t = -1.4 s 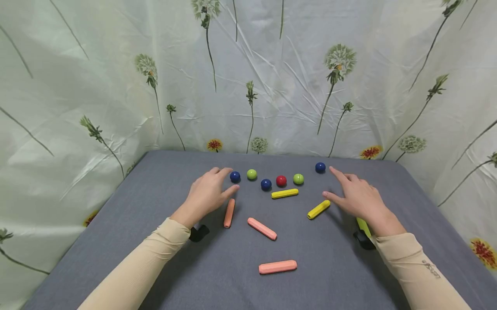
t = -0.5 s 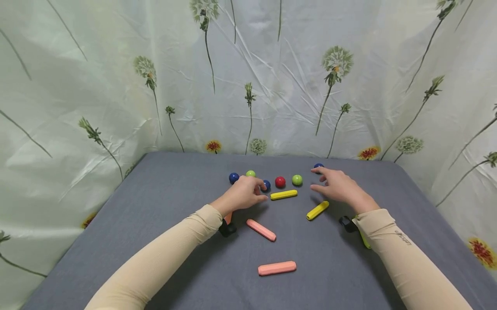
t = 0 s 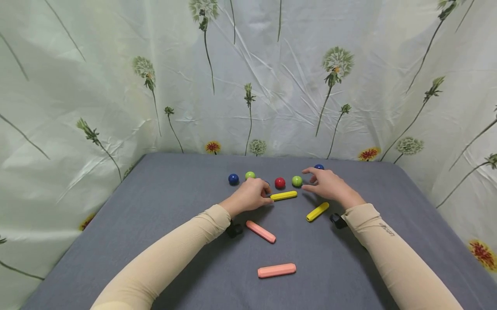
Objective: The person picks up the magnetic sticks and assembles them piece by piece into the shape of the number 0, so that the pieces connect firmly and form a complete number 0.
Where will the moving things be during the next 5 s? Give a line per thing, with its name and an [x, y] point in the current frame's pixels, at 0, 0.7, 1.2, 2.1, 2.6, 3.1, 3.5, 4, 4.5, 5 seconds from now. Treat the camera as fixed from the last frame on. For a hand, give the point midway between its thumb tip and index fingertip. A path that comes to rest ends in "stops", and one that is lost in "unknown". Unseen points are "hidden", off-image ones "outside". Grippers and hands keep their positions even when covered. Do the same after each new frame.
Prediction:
green magnetic ball: [297, 182] [297, 181] [297, 181] [299, 184] [303, 191] [302, 197] stops
right hand: [301, 181] [297, 182] [296, 182] [297, 186] [301, 193] [300, 198] stops

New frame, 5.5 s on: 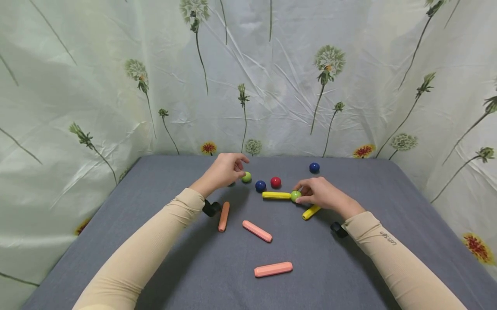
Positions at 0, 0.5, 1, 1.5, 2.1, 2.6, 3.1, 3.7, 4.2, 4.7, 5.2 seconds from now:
green magnetic ball: [246, 177] [246, 177] [246, 177] [247, 177] [247, 177] [248, 178] [249, 176] [248, 175] [248, 180] [251, 191] [253, 196]
left hand: [246, 170] [243, 171] [246, 174] [247, 177] [247, 177] [248, 179] [248, 177] [249, 176] [249, 183] [251, 194] [253, 199]

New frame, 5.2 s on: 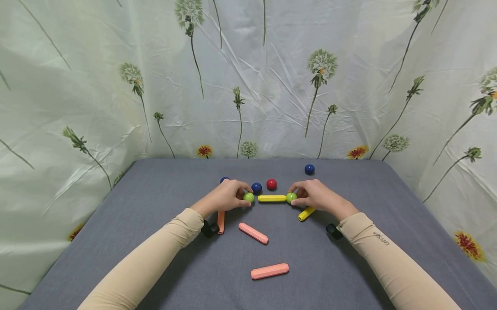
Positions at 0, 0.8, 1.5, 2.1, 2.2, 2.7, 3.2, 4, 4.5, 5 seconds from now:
left hand: [249, 201] [252, 201] [254, 201] [247, 202] [246, 206] [248, 226] [249, 232] [248, 236] [246, 239] [245, 242]
right hand: [289, 200] [289, 200] [289, 200] [289, 201] [289, 201] [290, 202] [291, 203] [277, 195] [268, 196] [263, 197]

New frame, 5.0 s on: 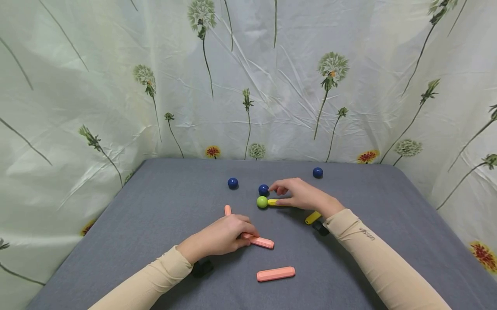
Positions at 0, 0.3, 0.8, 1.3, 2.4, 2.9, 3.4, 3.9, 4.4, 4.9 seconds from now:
pink magnetic stick: [259, 241] [259, 241] [259, 241] [258, 241] [261, 241] [259, 233] [257, 223] [257, 223] [259, 220] [260, 220]
left hand: [251, 243] [252, 244] [252, 244] [252, 244] [256, 244] [254, 238] [251, 230] [254, 229] [258, 225] [260, 223]
right hand: [270, 199] [267, 200] [265, 202] [265, 204] stops

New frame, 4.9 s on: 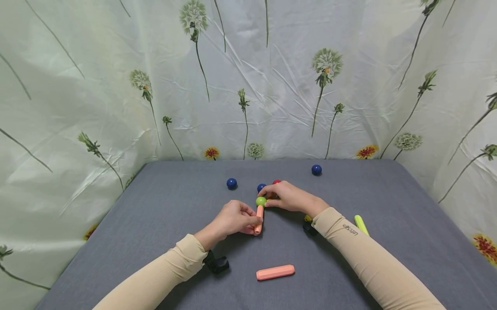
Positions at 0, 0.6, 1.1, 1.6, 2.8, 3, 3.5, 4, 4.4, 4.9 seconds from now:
left hand: [258, 223] [258, 222] [255, 220] [248, 209] [227, 176] [228, 177] [231, 181] stops

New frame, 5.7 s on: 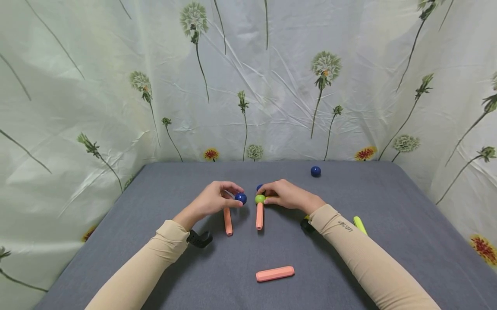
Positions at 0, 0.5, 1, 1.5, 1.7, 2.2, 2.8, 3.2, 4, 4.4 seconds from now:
blue magnetic ball: [241, 199] [244, 211] [249, 226] [253, 235] [255, 237] [257, 240] stops
left hand: [241, 200] [244, 214] [249, 229] [253, 240] [254, 241] [256, 244] [256, 242] stops
right hand: [258, 200] [258, 200] [258, 200] [258, 201] [258, 201] [258, 200] [259, 200] [258, 200] [259, 199] [272, 197]

